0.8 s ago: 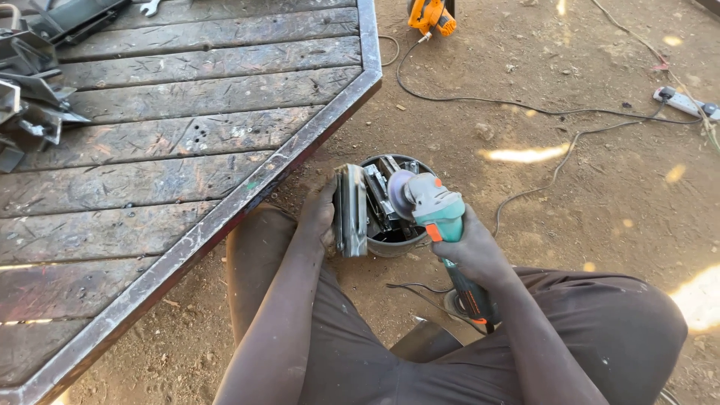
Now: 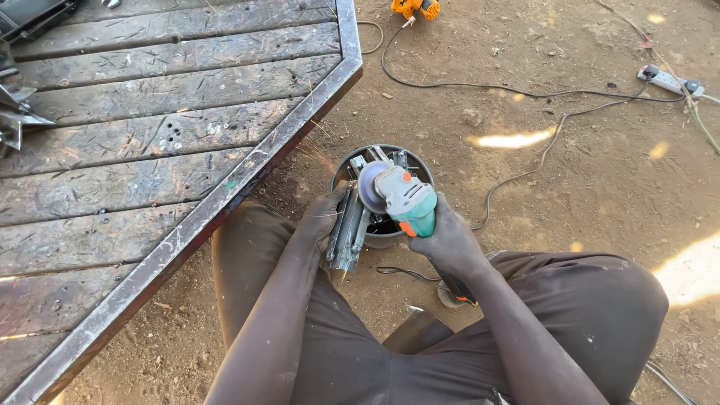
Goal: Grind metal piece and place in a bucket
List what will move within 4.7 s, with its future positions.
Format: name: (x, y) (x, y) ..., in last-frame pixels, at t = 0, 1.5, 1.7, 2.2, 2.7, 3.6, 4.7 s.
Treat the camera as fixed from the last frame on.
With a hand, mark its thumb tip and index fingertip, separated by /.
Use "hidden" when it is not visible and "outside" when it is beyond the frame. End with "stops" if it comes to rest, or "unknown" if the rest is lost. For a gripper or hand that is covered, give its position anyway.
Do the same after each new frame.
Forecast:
teal and grey angle grinder: (409, 204) (401, 230) (406, 221) (413, 210) (406, 211) (424, 195) (432, 189)
long steel bracket piece: (348, 227) (342, 223) (343, 222) (339, 205) (340, 204) (363, 220) (378, 223)
left hand: (347, 188)/(355, 198) (338, 176)/(347, 183) (334, 179)/(342, 187) (321, 163)/(337, 176) (323, 164)/(334, 167) (333, 175)/(358, 183) (387, 216)/(385, 203)
right hand: (409, 242)/(425, 209) (408, 262)/(414, 218) (411, 259)/(417, 214) (414, 250)/(429, 215) (403, 251)/(417, 217) (422, 233)/(445, 210) (429, 224)/(453, 204)

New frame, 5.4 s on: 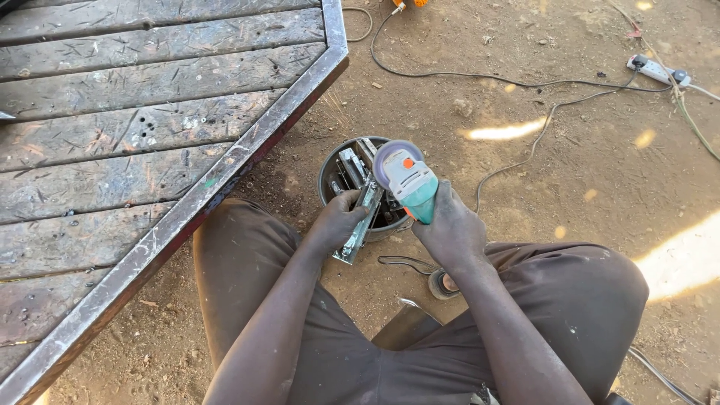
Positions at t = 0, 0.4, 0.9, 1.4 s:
long steel bracket piece: (359, 219) (358, 208) (351, 193) (353, 194)
left hand: (366, 212)/(370, 195) (363, 209)/(371, 191) (346, 200)/(356, 187) (346, 202)/(357, 190)
right hand: (418, 224)/(435, 197) (418, 223)/(439, 197) (415, 232)/(419, 205) (418, 231)/(425, 202)

